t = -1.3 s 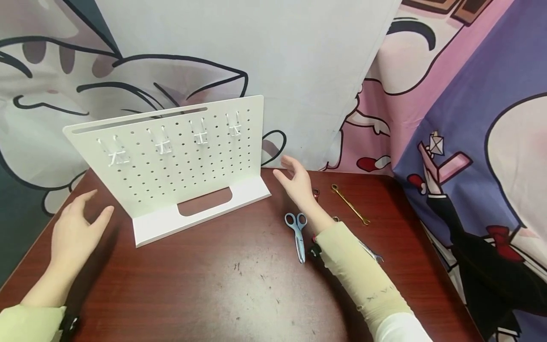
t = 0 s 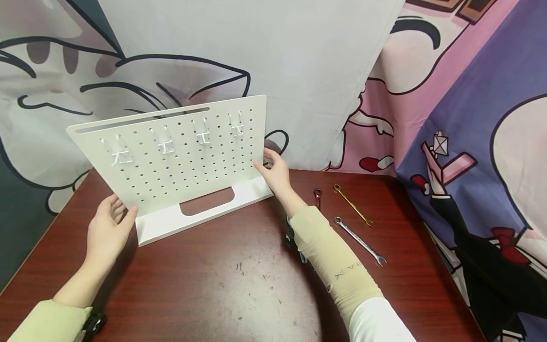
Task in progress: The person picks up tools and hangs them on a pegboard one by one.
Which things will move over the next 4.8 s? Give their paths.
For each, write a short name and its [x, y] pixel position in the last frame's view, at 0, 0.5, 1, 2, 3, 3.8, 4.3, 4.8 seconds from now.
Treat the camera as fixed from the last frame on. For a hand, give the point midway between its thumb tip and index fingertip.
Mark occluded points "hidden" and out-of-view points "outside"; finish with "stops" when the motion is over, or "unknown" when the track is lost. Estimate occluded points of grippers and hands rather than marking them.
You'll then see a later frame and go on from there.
white pegboard: [187, 165] [188, 164] [198, 164] [237, 159] [246, 160] stops
left hand: [122, 200] [128, 199] [135, 187] [174, 171] [176, 162] [180, 101] [190, 107] [190, 107]
right hand: [257, 155] [258, 155] [265, 157] [301, 166] [311, 172] stops

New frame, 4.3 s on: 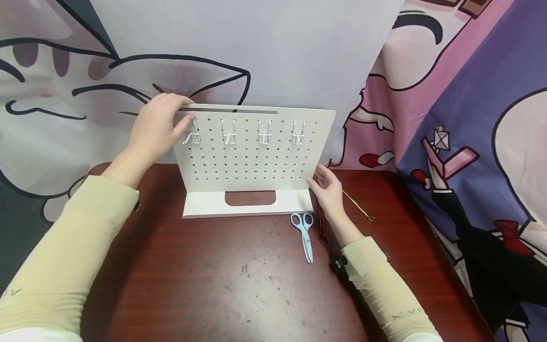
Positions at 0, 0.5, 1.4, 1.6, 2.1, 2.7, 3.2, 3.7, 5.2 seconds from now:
gold wrench: [355, 201] [355, 201] [355, 201] [355, 201] [351, 198] [352, 199] [352, 200] [352, 200] [341, 197]
right hand: [313, 171] [315, 173] [348, 186] [350, 191] [351, 196] [351, 198] [351, 199] [353, 201] [337, 192]

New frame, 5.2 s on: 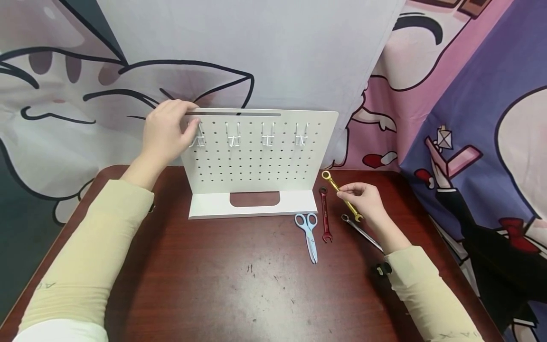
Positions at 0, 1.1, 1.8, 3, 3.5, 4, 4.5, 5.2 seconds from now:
gold wrench: [343, 197] [316, 172] [305, 168] [297, 157] stops
right hand: [340, 193] [314, 170] [303, 164] [304, 168] [321, 190] [347, 213] [360, 227] [362, 233]

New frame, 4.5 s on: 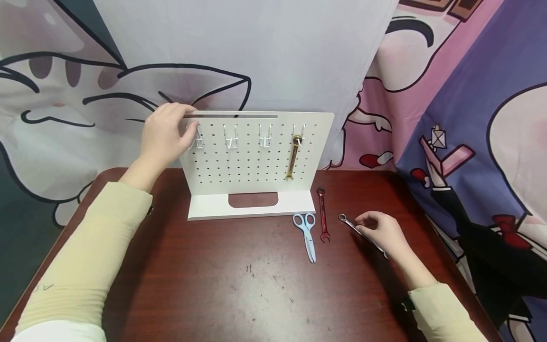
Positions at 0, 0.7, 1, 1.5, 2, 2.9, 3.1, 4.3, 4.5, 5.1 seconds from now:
silver wrench: [364, 236] [366, 233] [365, 233] [364, 233] [361, 233] [340, 219] [330, 213] [279, 179] [274, 176] [269, 171]
right hand: [357, 226] [360, 232] [359, 232] [360, 234] [360, 233] [334, 215] [324, 210] [275, 173] [271, 171] [266, 163]

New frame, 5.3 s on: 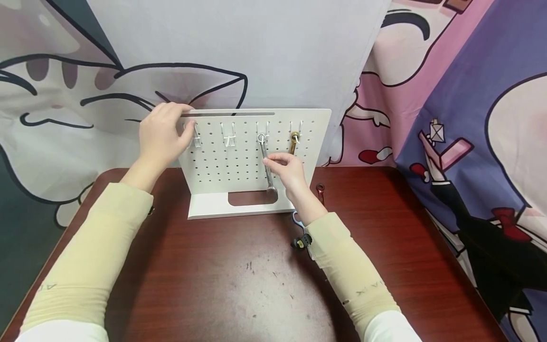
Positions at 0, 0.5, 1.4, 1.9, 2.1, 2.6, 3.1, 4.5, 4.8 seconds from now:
red wrench: [321, 196] [321, 196] [321, 196] [321, 196] [321, 196] [321, 196] [321, 196] [326, 206] [328, 208]
right hand: [264, 159] [264, 157] [281, 167] [301, 184] [310, 190] [322, 199] [326, 207] stops

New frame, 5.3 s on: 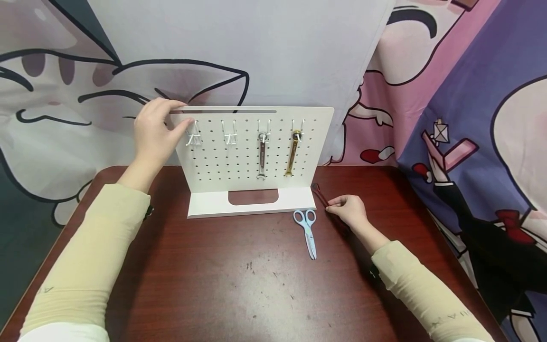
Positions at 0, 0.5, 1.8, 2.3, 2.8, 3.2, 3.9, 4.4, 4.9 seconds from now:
red wrench: [329, 207] [333, 208] [268, 198] [246, 180] [241, 172] [237, 168] [233, 164] [232, 159] [232, 158]
right hand: [328, 208] [332, 208] [267, 199] [245, 181] [239, 172] [234, 168] [232, 165] [235, 170] [253, 181]

